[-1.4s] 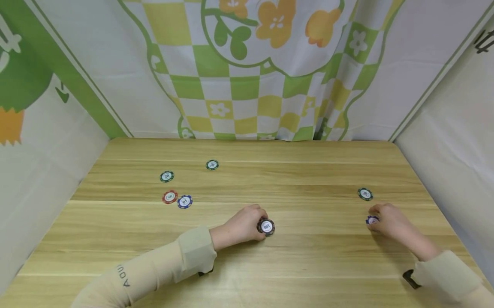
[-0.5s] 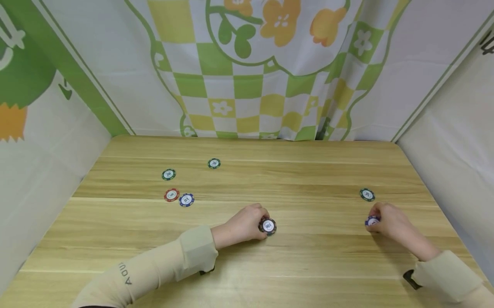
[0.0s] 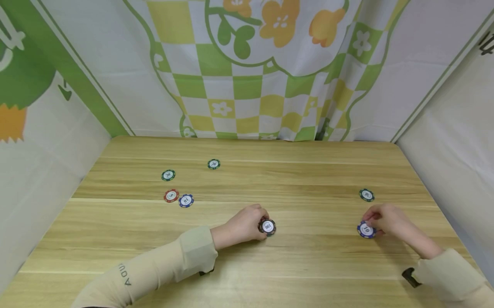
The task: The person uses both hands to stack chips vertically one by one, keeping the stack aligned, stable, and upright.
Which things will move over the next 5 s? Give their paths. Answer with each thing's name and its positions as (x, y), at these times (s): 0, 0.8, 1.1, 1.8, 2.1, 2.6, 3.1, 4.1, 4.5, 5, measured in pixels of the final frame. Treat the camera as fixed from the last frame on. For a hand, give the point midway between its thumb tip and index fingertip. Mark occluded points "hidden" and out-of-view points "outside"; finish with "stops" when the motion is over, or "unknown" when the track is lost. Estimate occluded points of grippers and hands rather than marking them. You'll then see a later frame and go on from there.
blue poker chip: (367, 229) (347, 229) (339, 226) (321, 221) (314, 219) (301, 219) (287, 221) (271, 224) stops
right hand: (356, 221) (339, 222) (331, 220) (314, 215) (309, 213) (295, 212) (284, 215) (270, 218) (268, 218) (266, 219)

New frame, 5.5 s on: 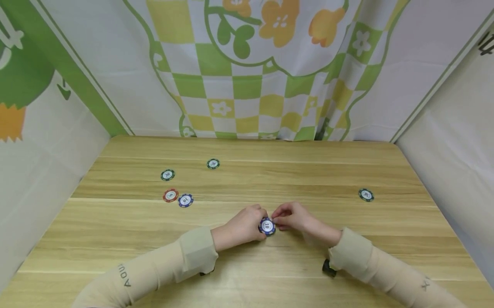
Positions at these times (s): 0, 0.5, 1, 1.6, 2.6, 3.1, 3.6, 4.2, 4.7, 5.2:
green poker chip: (366, 195) (366, 195) (366, 195) hidden (365, 193) (366, 194) (365, 197) (358, 207) (346, 206) (334, 206)
right hand: (266, 218) (284, 209) (307, 201) (326, 194) (347, 190) (351, 192) (351, 194) (350, 200) (340, 200) (329, 201)

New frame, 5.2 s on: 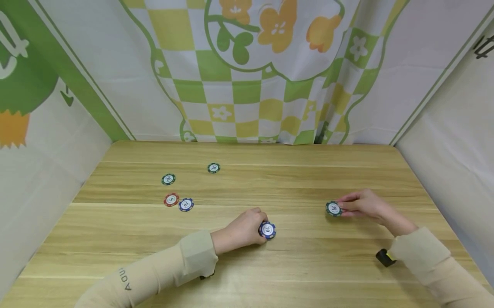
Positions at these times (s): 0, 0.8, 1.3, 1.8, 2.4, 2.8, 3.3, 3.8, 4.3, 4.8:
green poker chip: (333, 209) (312, 209) (297, 213) (282, 218) (274, 224) (271, 227) stops
right hand: (329, 203) (309, 204) (294, 208) (279, 213) (272, 218) (269, 220) (266, 222) (265, 222) (265, 231) (263, 231)

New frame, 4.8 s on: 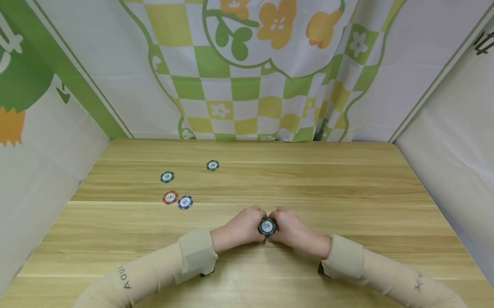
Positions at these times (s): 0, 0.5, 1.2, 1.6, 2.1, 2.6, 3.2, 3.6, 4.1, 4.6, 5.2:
green poker chip: (212, 165) (212, 165) (212, 165) (212, 165) (216, 165) (217, 164) (218, 166) (220, 170) (221, 173) (218, 177) (223, 183)
left hand: (256, 229) (251, 222) (229, 189) (223, 172) (214, 162) (210, 167) (210, 169) (209, 170) (212, 174) (212, 173) (216, 179)

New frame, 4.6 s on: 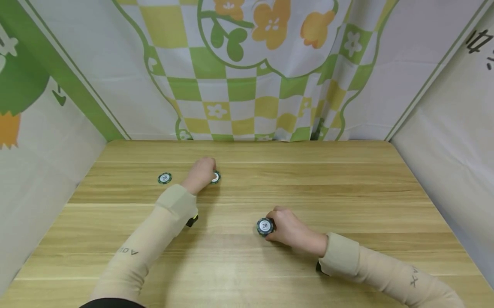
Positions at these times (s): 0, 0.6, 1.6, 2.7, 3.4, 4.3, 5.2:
green poker chip: (215, 177) (220, 183) (231, 198) (248, 216) (257, 220) (264, 224) (265, 226)
left hand: (209, 174) (214, 180) (227, 195) (242, 209) (250, 214) (254, 219) (255, 220)

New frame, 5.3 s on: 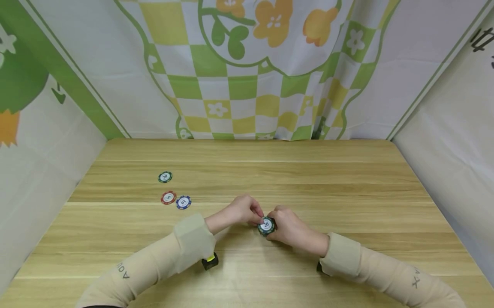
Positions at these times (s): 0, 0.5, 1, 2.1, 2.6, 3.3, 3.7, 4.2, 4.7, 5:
left hand: (256, 219) (256, 219) (256, 219) (234, 212) (211, 202) (191, 199) (184, 202) stops

